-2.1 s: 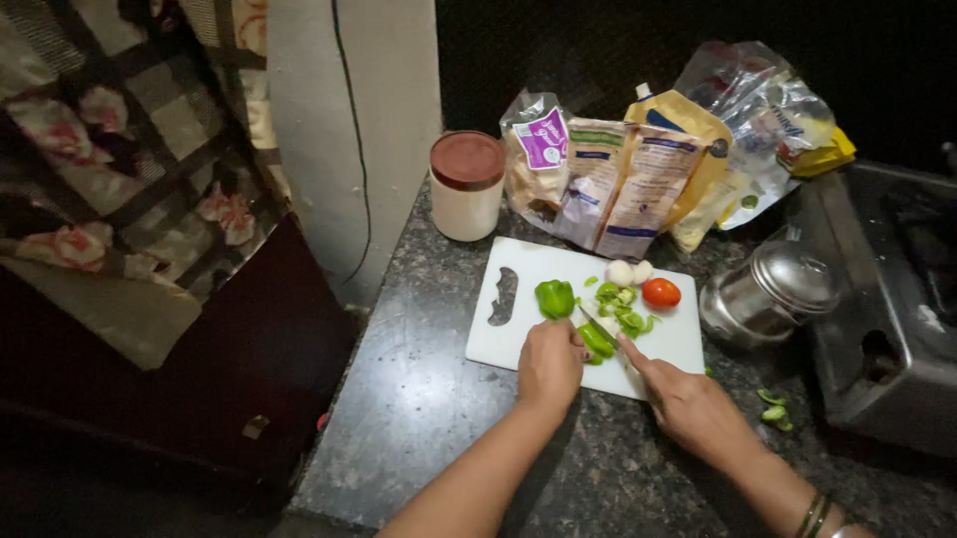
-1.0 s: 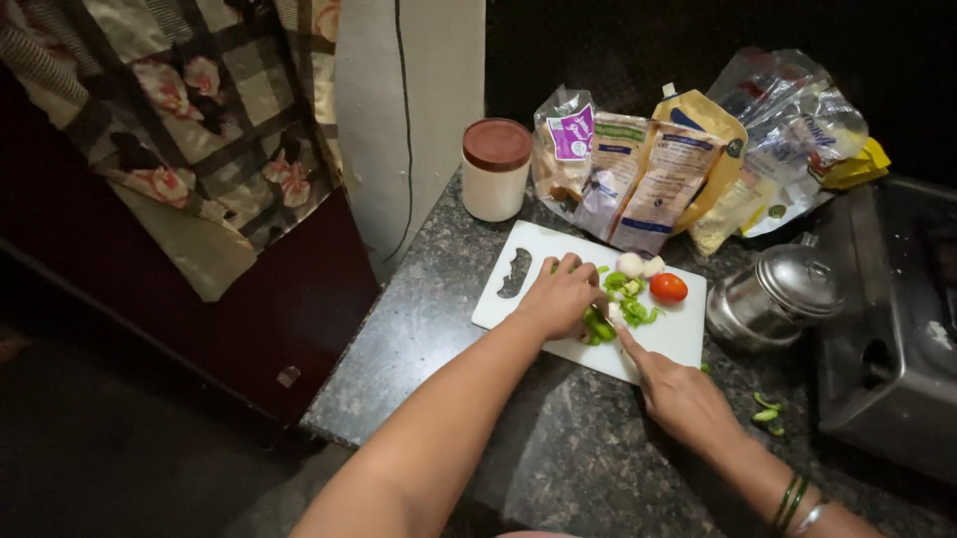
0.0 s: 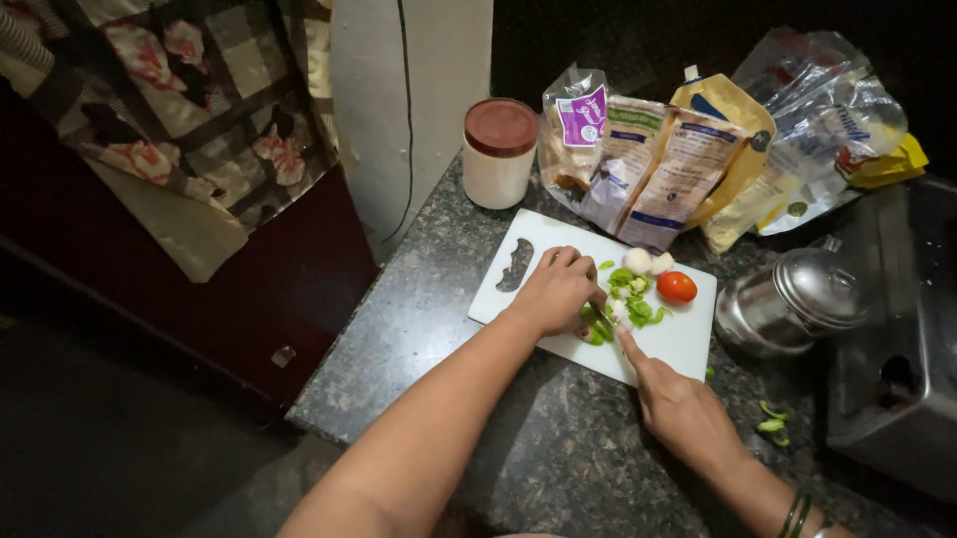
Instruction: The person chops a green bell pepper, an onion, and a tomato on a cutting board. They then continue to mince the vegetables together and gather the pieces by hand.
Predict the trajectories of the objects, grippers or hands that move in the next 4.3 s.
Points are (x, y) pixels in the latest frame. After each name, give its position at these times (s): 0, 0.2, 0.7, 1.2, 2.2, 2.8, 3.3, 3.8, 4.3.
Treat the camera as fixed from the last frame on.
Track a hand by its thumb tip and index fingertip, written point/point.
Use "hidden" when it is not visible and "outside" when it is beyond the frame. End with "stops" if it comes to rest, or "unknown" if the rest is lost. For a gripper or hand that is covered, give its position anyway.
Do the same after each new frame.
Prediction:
green-handled knife: (613, 327) (615, 326) (608, 331) (614, 327) (625, 338) (621, 334) (664, 336) (652, 347) (639, 328)
left hand: (583, 335)/(600, 313) (584, 332)/(602, 310) (580, 327)/(601, 315) (578, 330)/(601, 311) (595, 337)/(603, 312) (594, 346)/(604, 319) (599, 334)/(601, 323) (596, 334)/(603, 322) (604, 332)/(597, 321)
right hand: (645, 383)/(624, 327) (646, 383)/(623, 321) (639, 386)/(614, 327) (648, 381)/(619, 322) (693, 395)/(639, 333) (686, 384)/(627, 328) (730, 387)/(671, 329) (666, 381)/(657, 330) (656, 379)/(648, 328)

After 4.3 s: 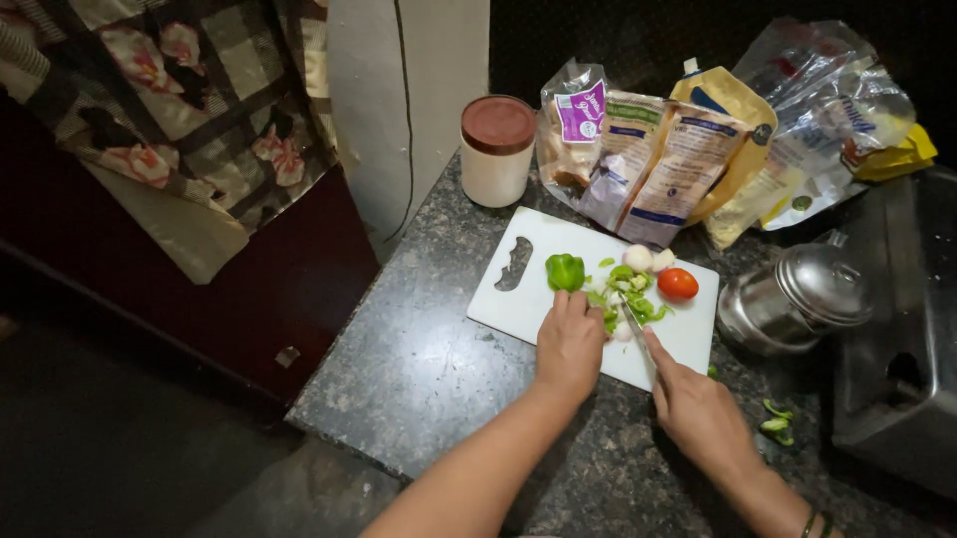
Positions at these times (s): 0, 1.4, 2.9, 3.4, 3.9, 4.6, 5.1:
green-handled knife: (639, 329) (624, 333) (620, 333) (616, 326) (613, 325) (622, 338) (611, 329)
left hand: (603, 334)/(595, 323) (584, 332)/(584, 332) (586, 338)/(582, 338) (583, 334)/(579, 335) (588, 334)/(582, 336) (582, 334)/(582, 335) (581, 335)/(585, 317)
right hand: (656, 381)/(648, 329) (642, 381)/(634, 333) (639, 392)/(633, 336) (634, 382)/(628, 325) (645, 383)/(628, 321) (642, 399)/(635, 341) (630, 394)/(624, 334)

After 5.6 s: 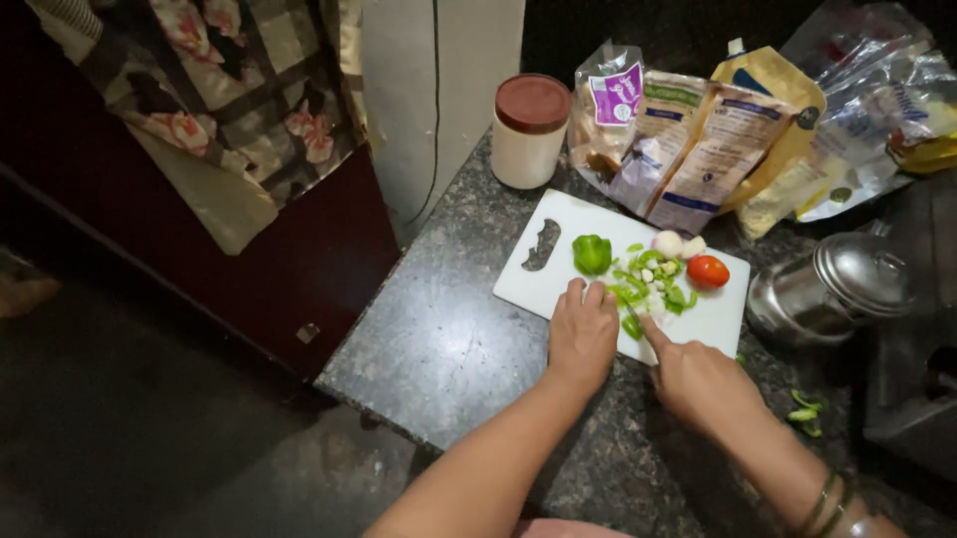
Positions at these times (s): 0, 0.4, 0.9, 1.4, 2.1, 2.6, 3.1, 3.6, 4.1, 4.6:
green-handled knife: (637, 315) (642, 312) (642, 317) (631, 312) (634, 327) (641, 327) (649, 333) (694, 328) (665, 319) (663, 324)
sliced green bell pepper strips: (628, 314) (630, 304) (629, 303) (628, 302) (631, 304) (635, 296) (633, 297) (645, 308) stops
left hand: (604, 314)/(604, 305) (615, 320)/(612, 299) (614, 321)/(615, 299) (614, 319)/(612, 301) (615, 323)/(612, 302) (620, 329)/(624, 309) (618, 326)/(622, 307) (630, 309)/(651, 290) (635, 293)/(632, 299) (632, 298)/(633, 300)
right hand: (665, 367)/(651, 317) (660, 360)/(651, 304) (654, 353)/(648, 307) (643, 356)/(640, 306) (654, 378)/(644, 318) (655, 368)/(648, 316) (663, 365)/(642, 315) (703, 351)/(693, 302) (673, 365)/(674, 312) (675, 362)/(670, 306)

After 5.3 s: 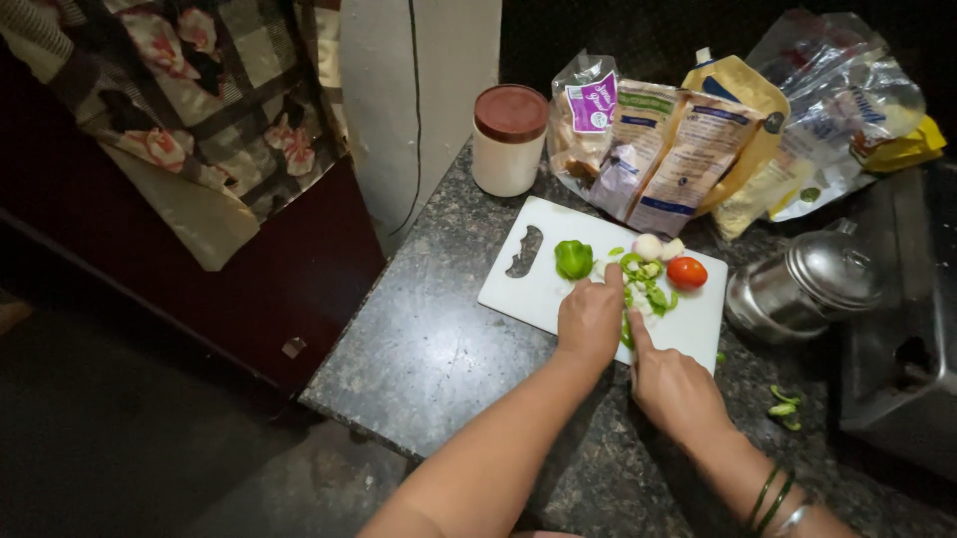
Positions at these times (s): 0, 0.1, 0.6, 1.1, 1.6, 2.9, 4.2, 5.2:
green-handled knife: (631, 329) (633, 328) (666, 320) (665, 303) (662, 278) (669, 323) (725, 352) (747, 289)
sliced green bell pepper strips: (627, 309) (628, 309) (637, 304) (605, 301) stops
green bell pepper half: (573, 259) (573, 259) (573, 259) (575, 249) (591, 238) (624, 287) (679, 302) (718, 323)
left hand: (613, 301)/(608, 284) (615, 304)/(610, 285) (613, 278)/(617, 276) (574, 267)/(581, 244) (600, 252)/(592, 219) (643, 292)/(632, 282) (683, 323)/(689, 314) (728, 291)/(733, 306)
right hand: (639, 361)/(642, 310) (643, 358)/(640, 310) (688, 353)/(664, 309) (677, 330)/(676, 309) (660, 296)/(662, 297) (654, 286)/(649, 296) (690, 317)/(692, 322) (739, 310)/(760, 283)

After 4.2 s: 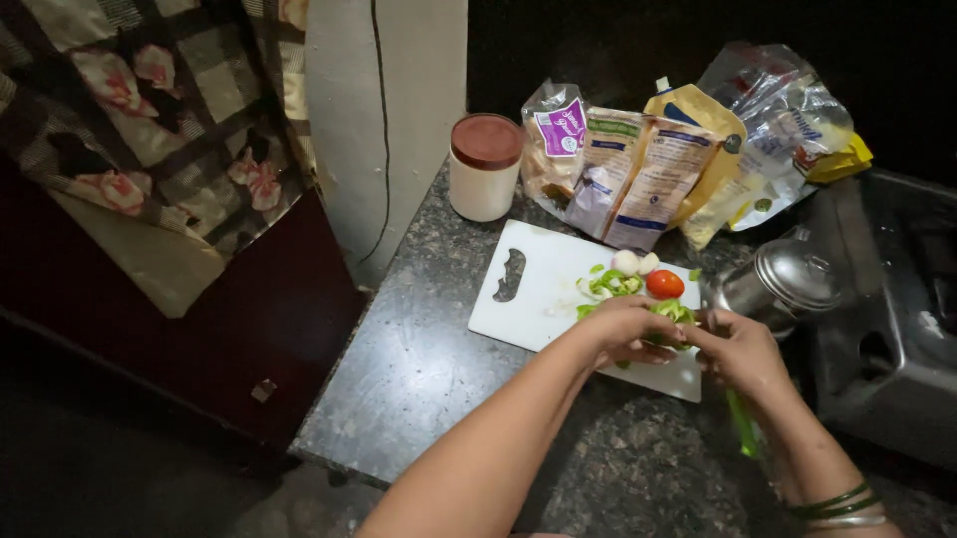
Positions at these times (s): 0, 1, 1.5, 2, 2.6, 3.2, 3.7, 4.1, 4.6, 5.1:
green-handled knife: (719, 359) (734, 298) (727, 304) (724, 315) (723, 321) (688, 319) (737, 398) (752, 378) (752, 370) (726, 365)
green bell pepper half: (670, 314) (710, 332) (702, 340) (704, 352) (703, 359) (698, 360) (697, 364) (693, 345) (701, 367) (681, 371)
left hand: (677, 334)/(680, 325) (715, 300)/(720, 314) (716, 317)/(716, 332) (715, 330)/(715, 344) (727, 340)/(714, 359) (718, 338)/(715, 350) (709, 340)/(710, 344) (710, 333)/(710, 340) (725, 348)/(714, 358) (704, 350)/(680, 325)
right hand: (683, 328)/(684, 333) (731, 318)/(745, 291) (732, 328)/(741, 300) (725, 342)/(726, 311) (723, 358)/(736, 317) (721, 359)/(724, 343) (725, 357)/(711, 361) (716, 354)/(708, 348) (715, 360)/(705, 352) (687, 377)/(679, 356)

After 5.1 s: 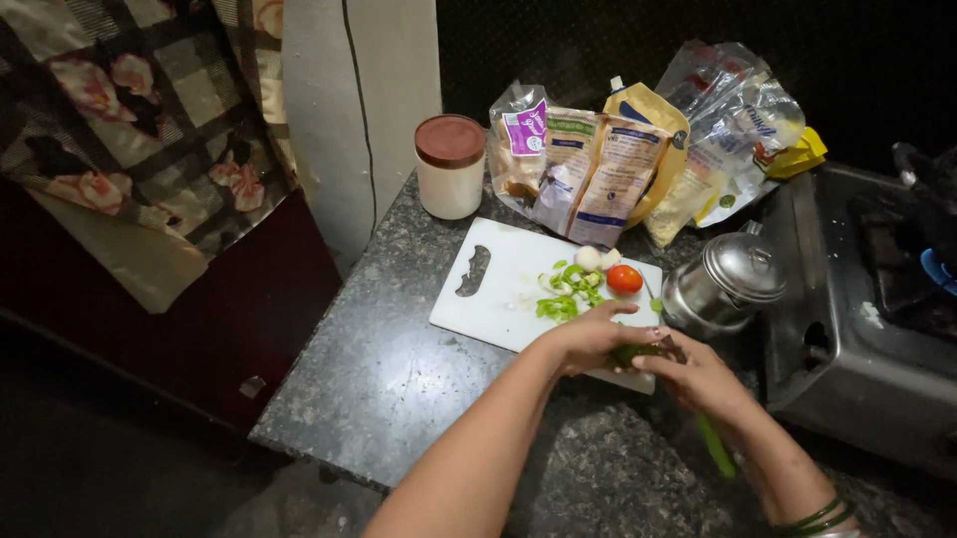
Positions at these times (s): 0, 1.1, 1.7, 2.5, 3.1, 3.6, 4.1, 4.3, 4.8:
green-handled knife: (676, 347) (676, 310) (678, 307) (664, 316) (693, 330) (691, 341) (590, 291) (548, 286) (515, 274)
green bell pepper half: (636, 354) (652, 343) (659, 345) (653, 345) (635, 338) (619, 331) (548, 282) (512, 270) (480, 260)
left hand: (654, 333)/(639, 311) (659, 316)/(667, 318) (670, 318)/(673, 337) (652, 286)/(668, 324) (667, 349)/(657, 350) (642, 352)/(626, 328) (562, 293)/(538, 275) (530, 279)/(507, 257) (489, 275)/(483, 248)
right hand: (638, 359)/(633, 340) (665, 331)/(690, 301) (670, 329)/(690, 301) (665, 332)/(664, 320) (702, 344)/(708, 342) (667, 336)/(691, 355) (595, 317)/(598, 297) (545, 309)/(560, 288) (504, 297)/(531, 271)

